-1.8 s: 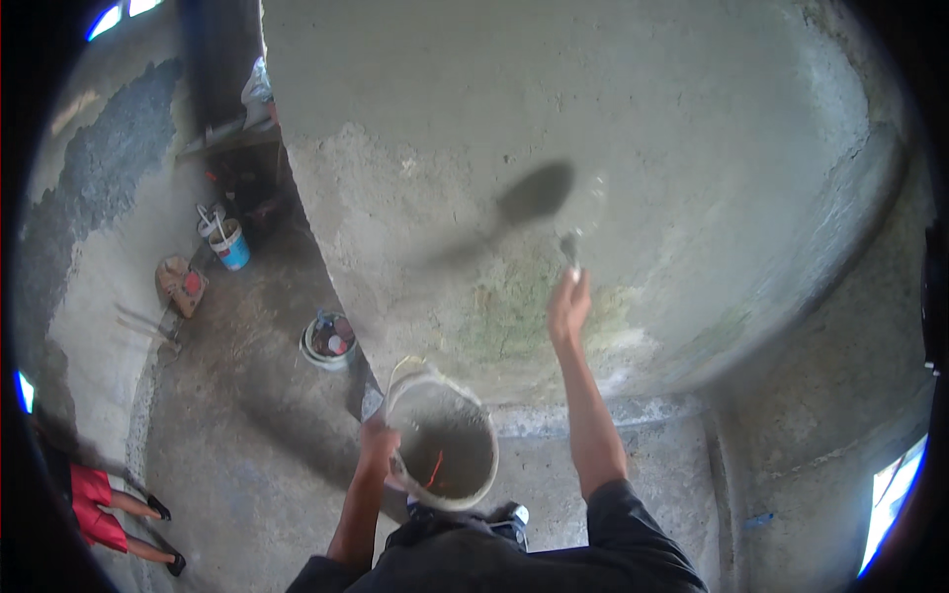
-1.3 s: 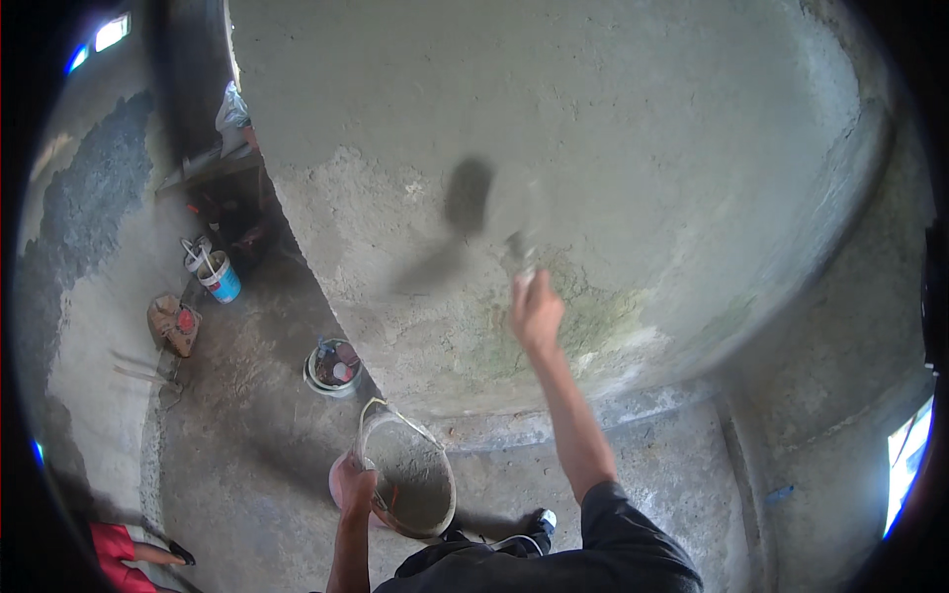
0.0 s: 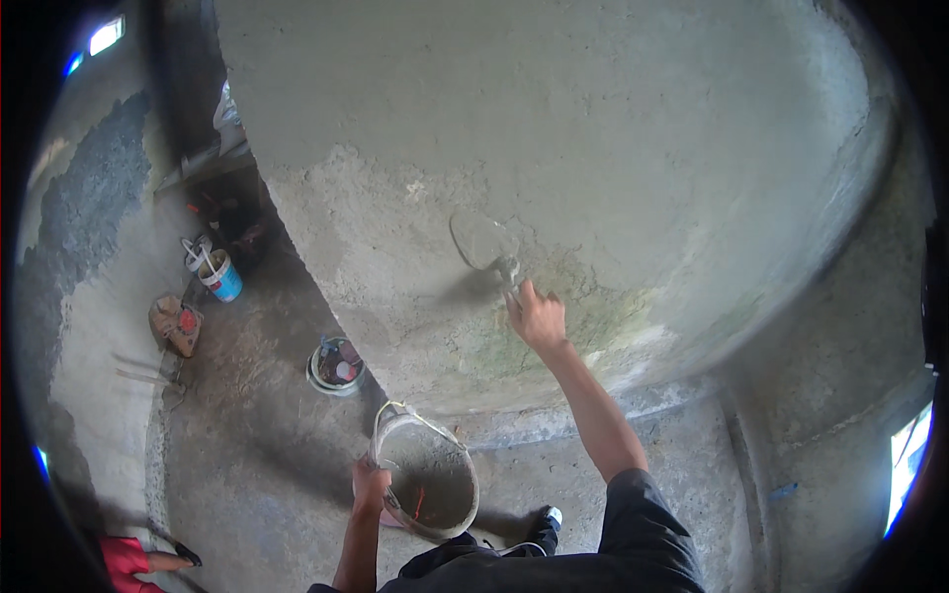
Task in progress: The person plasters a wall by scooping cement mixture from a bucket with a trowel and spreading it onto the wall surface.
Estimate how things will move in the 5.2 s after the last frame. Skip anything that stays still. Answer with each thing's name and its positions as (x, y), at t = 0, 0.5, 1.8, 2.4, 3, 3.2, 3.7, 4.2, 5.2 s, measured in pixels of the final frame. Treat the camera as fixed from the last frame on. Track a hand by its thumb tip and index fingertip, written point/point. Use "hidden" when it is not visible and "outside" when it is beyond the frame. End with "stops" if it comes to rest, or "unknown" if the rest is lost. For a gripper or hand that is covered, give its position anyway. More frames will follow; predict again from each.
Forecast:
pink cement bucket: (424, 474) (422, 481) (507, 445) (589, 475) (585, 480) (589, 482) (587, 484) (587, 488) (586, 493)
metal trowel: (492, 252) (489, 239) (633, 437) (620, 470) (585, 449) (577, 460) (577, 458) (578, 457) (572, 490)
left hand: (383, 474)/(385, 459) (383, 479)/(385, 465) (461, 439)/(469, 410) (563, 449)/(587, 419) (570, 451)/(588, 434) (572, 455)/(593, 433) (565, 458)/(591, 430) (558, 463)/(586, 439) (554, 468)/(579, 450)
right hand: (511, 300)/(525, 298) (508, 292)/(522, 291) (640, 482)/(650, 474) (650, 492)/(648, 482) (615, 483)/(611, 456) (600, 494)/(597, 472) (599, 490)/(597, 473) (601, 493)/(601, 478) (602, 503)/(601, 495)

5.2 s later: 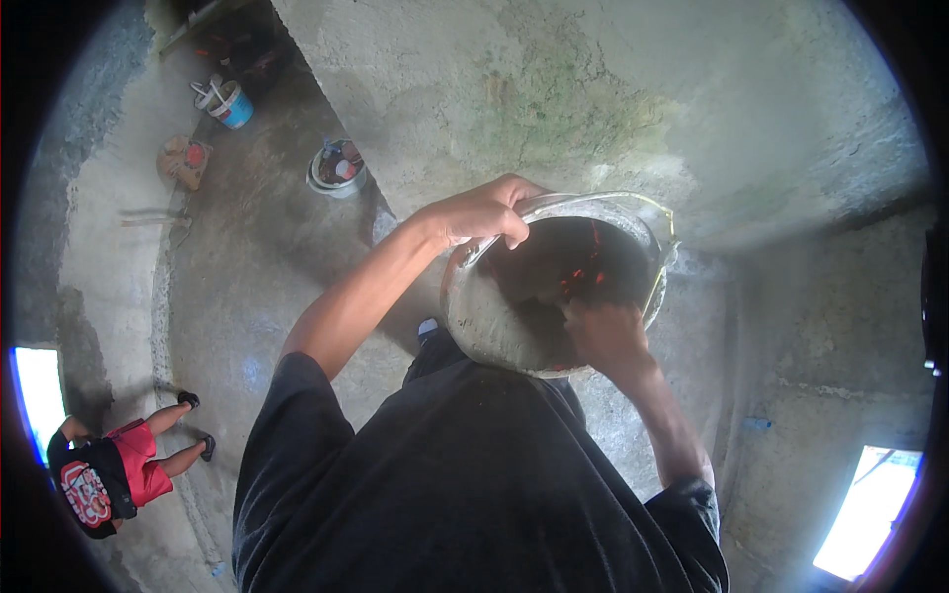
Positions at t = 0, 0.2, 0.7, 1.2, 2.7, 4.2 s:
metal trowel: (546, 294) (552, 263) (584, 287) (564, 298) (559, 300) (555, 307)
left hand: (520, 237)/(556, 227) (527, 243)/(567, 232) (525, 247)/(568, 230) (523, 246)/(564, 222) (525, 244)/(579, 211) (528, 246)/(573, 223)
right hand: (576, 320)/(577, 311) (569, 302)/(574, 297) (590, 328)/(600, 321) (576, 340)/(584, 326) (572, 353)/(573, 321) (570, 358)/(567, 323)

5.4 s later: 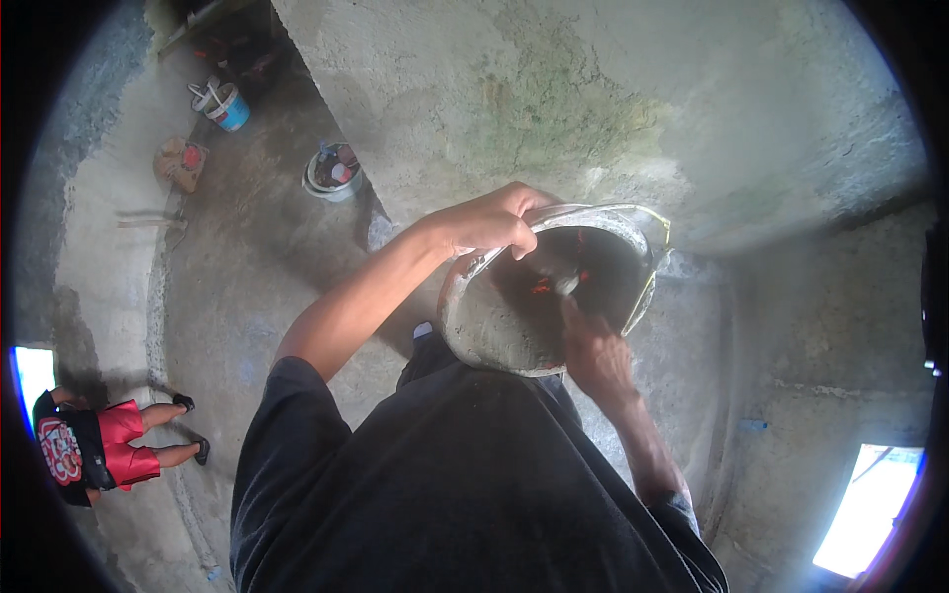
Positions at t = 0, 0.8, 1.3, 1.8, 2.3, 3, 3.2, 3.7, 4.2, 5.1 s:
pink cement bucket: (546, 289) (551, 293) (550, 288) (533, 264) (487, 188) (478, 141) (479, 140) (482, 142) (459, 171) (391, 273)
metal trowel: (560, 274) (572, 298) (537, 304) (527, 282) (582, 280) (578, 297) (618, 271) (567, 234) (493, 293) (569, 143)
left hand: (525, 248)/(571, 223) (561, 262)/(584, 254) (579, 256)/(604, 253) (516, 224)/(549, 197) (435, 156)/(446, 127) (411, 124)/(424, 77) (407, 127)/(422, 79) (438, 113)/(467, 68) (416, 132)/(434, 101) (348, 272)/(351, 250)
right hand: (572, 336)/(571, 301) (570, 346)/(576, 315) (547, 339)/(545, 335) (586, 320)/(548, 308) (626, 345)/(593, 327) (618, 358)/(611, 325) (659, 322)/(655, 296) (641, 259)/(618, 246) (549, 344)/(541, 310) (596, 181)/(607, 162)

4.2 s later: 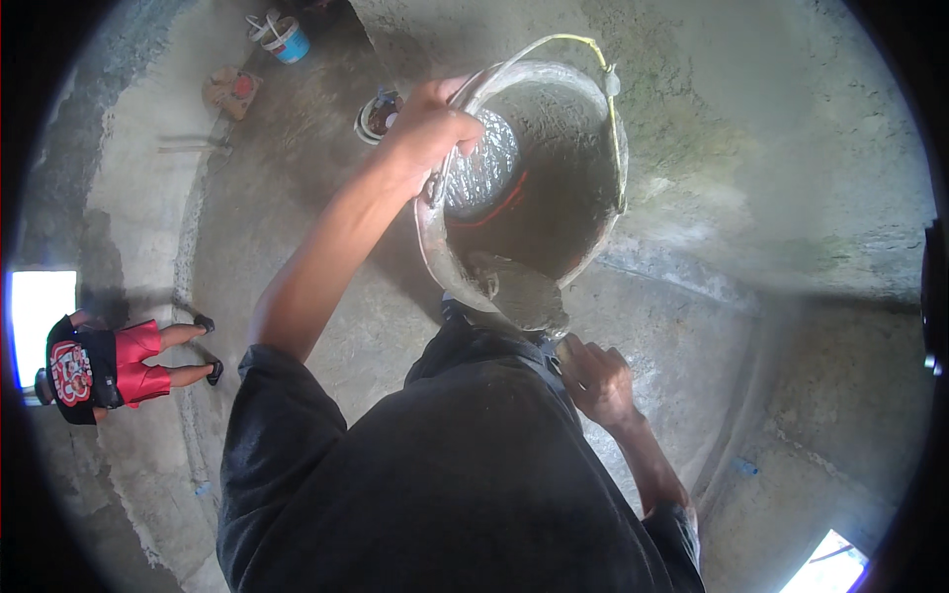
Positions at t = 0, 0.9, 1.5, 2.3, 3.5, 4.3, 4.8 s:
pink cement bucket: (520, 185) (433, 252) (462, 264) (453, 273) (459, 272) (462, 272) (462, 281)
metal trowel: (531, 305) (644, 155) (631, 175) (623, 120) (617, 122) (639, 103) (624, 92)
left hand: (479, 134)/(505, 97) (389, 245)/(395, 221) (417, 259)/(422, 241) (411, 271)/(417, 241) (414, 268)/(419, 249) (418, 265)/(421, 248) (418, 266)/(412, 228)
right hand: (573, 368)/(574, 336) (663, 202)/(679, 186) (634, 215)/(629, 219) (599, 154)/(587, 160) (603, 160)/(599, 165) (613, 139)/(588, 147) (599, 129)/(588, 130)

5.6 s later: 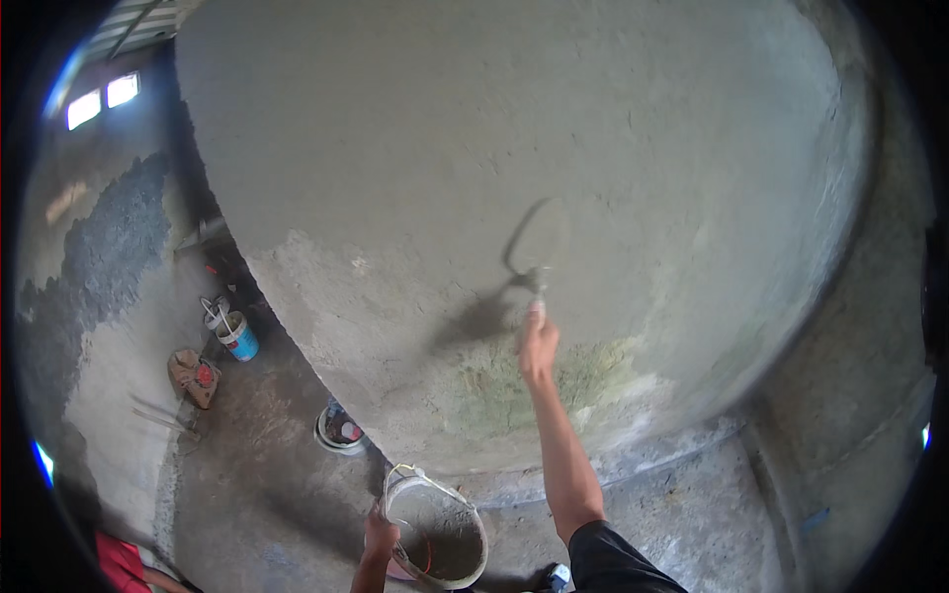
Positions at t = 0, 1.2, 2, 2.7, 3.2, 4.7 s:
pink cement bucket: (434, 531) (408, 520) (388, 527) (401, 521) (452, 526) (518, 559)
metal trowel: (540, 252) (361, 325) (502, 237) (512, 466) (584, 518) (495, 553)
left hand: (390, 523)/(381, 503) (373, 503)/(372, 491) (355, 515)/(354, 499) (372, 509)/(368, 486) (412, 511)/(413, 477) (494, 536)/(538, 490)
right hand: (527, 310)/(512, 332) (390, 357)/(423, 366) (524, 285)/(529, 307) (520, 498)/(529, 513) (561, 568)/(577, 562) (536, 564)/(532, 554)

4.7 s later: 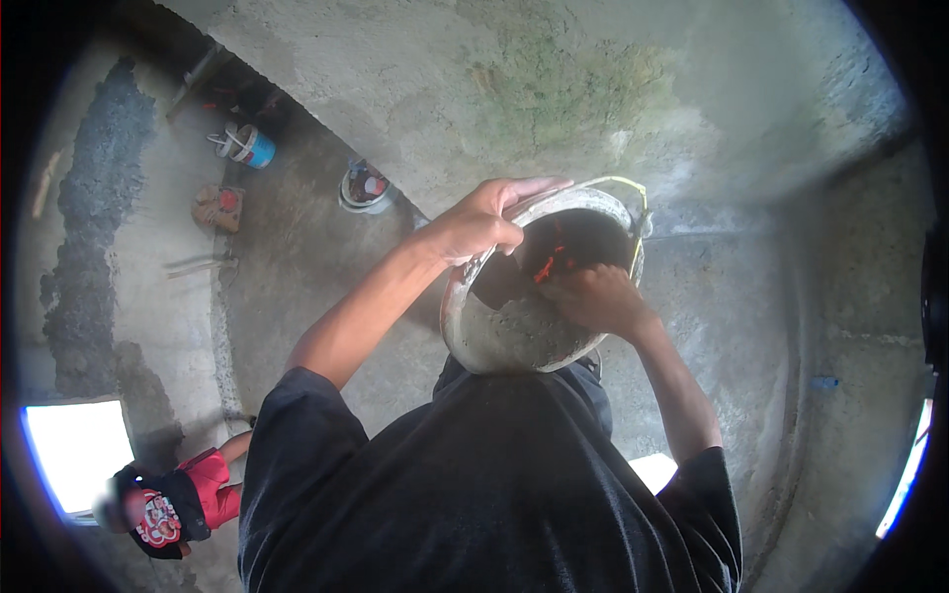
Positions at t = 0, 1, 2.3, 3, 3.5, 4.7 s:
pink cement bucket: (541, 279) (453, 201) (368, 252) (363, 254) (376, 246) (452, 232)
metal trowel: (519, 285) (545, 191) outside outside outside hidden
left hand: (512, 242)/(567, 188) (397, 189)/(402, 136) (321, 248)/(325, 206) (319, 250)/(324, 213) (329, 242)/(336, 205) (402, 219)/(401, 173)
right hand: (565, 302)/(561, 290) (582, 266)/(588, 241) (534, 25)/outside outside outside (611, 396)/(612, 398)

